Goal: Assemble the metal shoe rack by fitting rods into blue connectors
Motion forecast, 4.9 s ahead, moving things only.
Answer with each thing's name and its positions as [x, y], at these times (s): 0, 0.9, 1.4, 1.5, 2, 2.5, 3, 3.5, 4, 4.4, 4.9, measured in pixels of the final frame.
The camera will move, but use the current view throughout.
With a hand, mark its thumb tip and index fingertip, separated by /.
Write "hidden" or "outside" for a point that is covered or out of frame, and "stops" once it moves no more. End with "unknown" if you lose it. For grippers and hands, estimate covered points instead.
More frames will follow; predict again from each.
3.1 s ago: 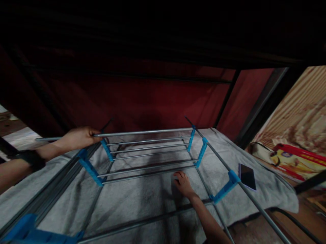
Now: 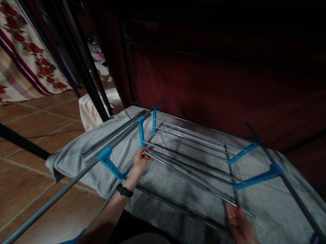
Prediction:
silver metal rod: [190, 180] [188, 177] [187, 175] [187, 175] [188, 176] [186, 173] [187, 173] [187, 174] [185, 174] [183, 173] [183, 176]
left hand: [150, 155]/[149, 150] [148, 150]/[149, 150] [152, 152]/[152, 151] [153, 153]/[153, 152] [158, 159]/[155, 159] [155, 161]/[155, 158] [154, 160]/[154, 159] [155, 162]/[156, 159] [155, 162]/[156, 160] [157, 166]/[158, 164] [167, 168]/[167, 170]

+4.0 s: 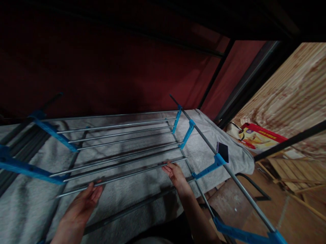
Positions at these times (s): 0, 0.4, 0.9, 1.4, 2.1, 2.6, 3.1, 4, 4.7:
left hand: [95, 187]/[94, 184] [99, 189]/[100, 185] [114, 183]/[116, 184] [122, 185]/[129, 180] [124, 184]/[129, 180] [123, 185]/[130, 178] [122, 183]/[130, 178] [125, 182]/[129, 179] [126, 183]/[130, 177]

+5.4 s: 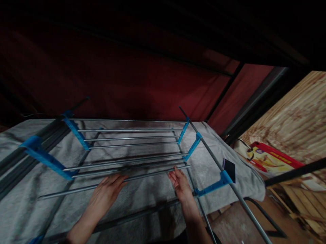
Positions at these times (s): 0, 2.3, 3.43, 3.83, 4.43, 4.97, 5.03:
silver metal rod: [137, 178] [136, 165] [136, 164] [135, 164] [137, 166] [136, 170] [137, 170]
left hand: [123, 182]/[127, 179] [125, 171]/[126, 166] [126, 170]/[126, 165] [125, 169]/[128, 165] [124, 175]/[130, 170] [124, 176]/[129, 175] [125, 177]/[129, 176]

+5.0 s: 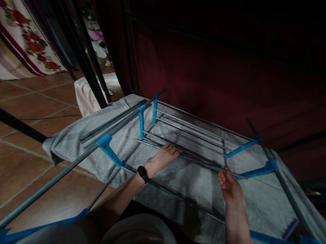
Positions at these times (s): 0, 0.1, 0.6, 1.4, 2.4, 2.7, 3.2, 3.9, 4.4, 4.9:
silver metal rod: [182, 157] [183, 157] [181, 164] [175, 167] stops
left hand: [175, 156]/[177, 157] [175, 156]/[177, 157] [171, 162]/[175, 163] [168, 167]/[170, 169] [168, 166]/[171, 168] [169, 166]/[171, 167] [166, 165]/[171, 167] [168, 166]/[170, 168] stops
right hand: [226, 172]/[228, 174] [226, 173]/[227, 174] [220, 182]/[220, 183] [210, 188]/[207, 186] [213, 189]/[211, 185] [214, 190]/[211, 186] [214, 192]/[211, 187] stops

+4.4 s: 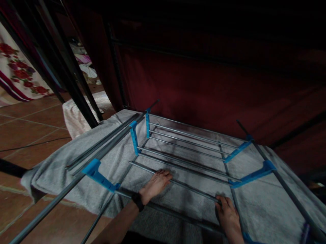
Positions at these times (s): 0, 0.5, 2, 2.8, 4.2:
silver metal rod: [175, 182] [175, 181] [174, 169] [184, 168] [189, 166]
left hand: [169, 182]/[171, 184] [169, 182]/[171, 183] [168, 170]/[171, 168] [171, 168]/[174, 165] [178, 168]/[178, 165]
right hand: [220, 205]/[216, 199] [220, 204]/[216, 199] [230, 194]/[234, 186] [235, 182]/[239, 174] [238, 175]/[239, 167]

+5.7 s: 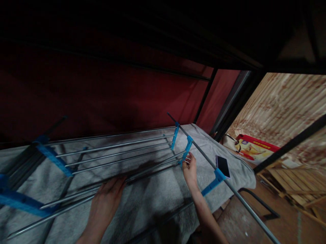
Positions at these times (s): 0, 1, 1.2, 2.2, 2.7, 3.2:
silver metal rod: [133, 178] [131, 173] [131, 171] [130, 172] [129, 175] [135, 177]
left hand: [122, 184]/[126, 178] [116, 182]/[126, 173] [115, 181]/[126, 172] [117, 179]/[126, 171] [120, 183]/[129, 175] [122, 183]/[128, 177]
right hand: [184, 162]/[189, 153] [185, 159]/[188, 148] [185, 159]/[188, 148] [185, 159]/[189, 148] [176, 168]/[177, 157] [160, 170]/[160, 162]

